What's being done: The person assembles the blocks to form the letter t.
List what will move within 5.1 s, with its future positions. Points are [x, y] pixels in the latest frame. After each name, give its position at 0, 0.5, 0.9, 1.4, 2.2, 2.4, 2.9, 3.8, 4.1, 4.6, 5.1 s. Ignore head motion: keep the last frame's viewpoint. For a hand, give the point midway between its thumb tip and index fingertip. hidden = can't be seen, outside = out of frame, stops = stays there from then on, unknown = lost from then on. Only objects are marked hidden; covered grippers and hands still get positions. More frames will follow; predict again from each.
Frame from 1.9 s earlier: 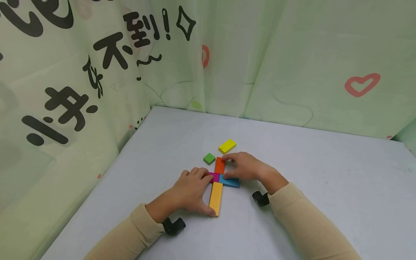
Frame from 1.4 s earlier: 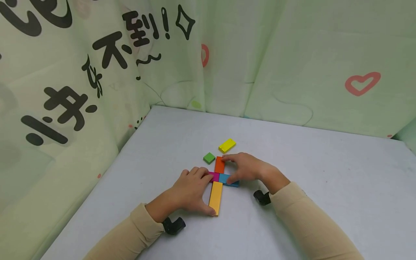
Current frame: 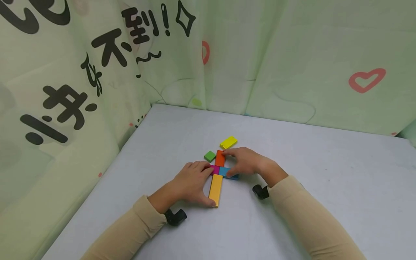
right hand: [229, 163] [229, 163] [229, 163] [226, 166] [224, 167] [224, 168] [224, 168] [224, 169] stops

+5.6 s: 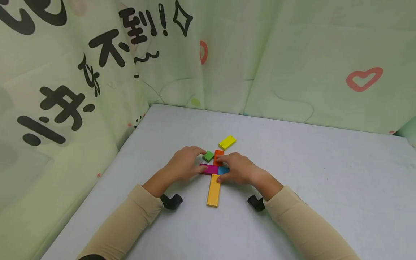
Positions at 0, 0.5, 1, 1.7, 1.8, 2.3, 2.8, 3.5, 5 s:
green square block: [208, 156] [208, 155] [203, 153] [204, 154] [204, 154] [204, 155] [203, 153] [206, 165] [210, 192]
left hand: [213, 162] [214, 154] [207, 152] [208, 152] [210, 153] [212, 154] [212, 154] [214, 166] [217, 194]

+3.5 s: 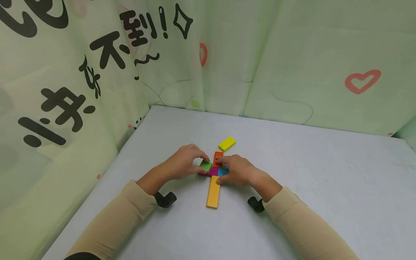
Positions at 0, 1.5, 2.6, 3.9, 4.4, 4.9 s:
green square block: [205, 166] [210, 194] [214, 205] [217, 216] stops
left hand: [213, 167] [217, 195] [220, 204] [222, 214] [225, 218] [224, 217]

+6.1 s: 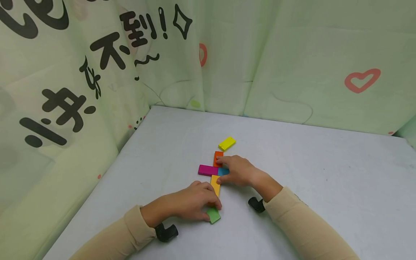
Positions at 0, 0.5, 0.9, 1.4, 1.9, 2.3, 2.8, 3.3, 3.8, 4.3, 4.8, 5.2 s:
left hand: [221, 214] [221, 216] [221, 214] [221, 214] [220, 199] [220, 182] [221, 177] [222, 177] unknown

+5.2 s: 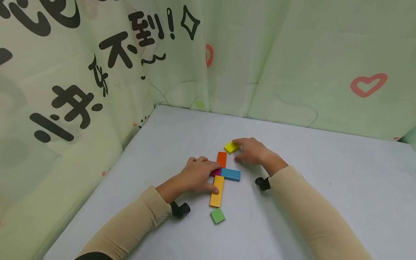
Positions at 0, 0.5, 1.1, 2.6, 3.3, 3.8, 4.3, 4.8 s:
bright yellow rectangular block: [232, 147] [235, 150] [238, 152] [242, 166] [243, 180] [244, 194] [241, 203] [240, 208]
right hand: [238, 149] [241, 149] [245, 151] [248, 167] [249, 182] [249, 195] [248, 205] [246, 210]

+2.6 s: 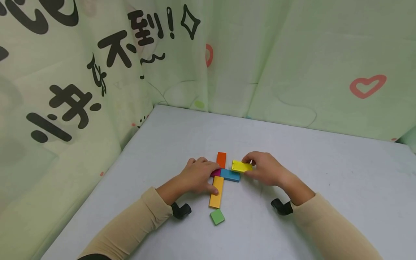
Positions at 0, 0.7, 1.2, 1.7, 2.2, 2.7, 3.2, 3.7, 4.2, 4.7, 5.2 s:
bright yellow rectangular block: [242, 167] [243, 181] [243, 195] [241, 204] [240, 209] [239, 209] [239, 208] [239, 210] [239, 213] [239, 215] [238, 220]
right hand: [248, 167] [249, 182] [249, 196] [247, 206] [246, 211] [243, 208] [243, 207] [242, 208] [241, 212] [242, 214] [240, 218]

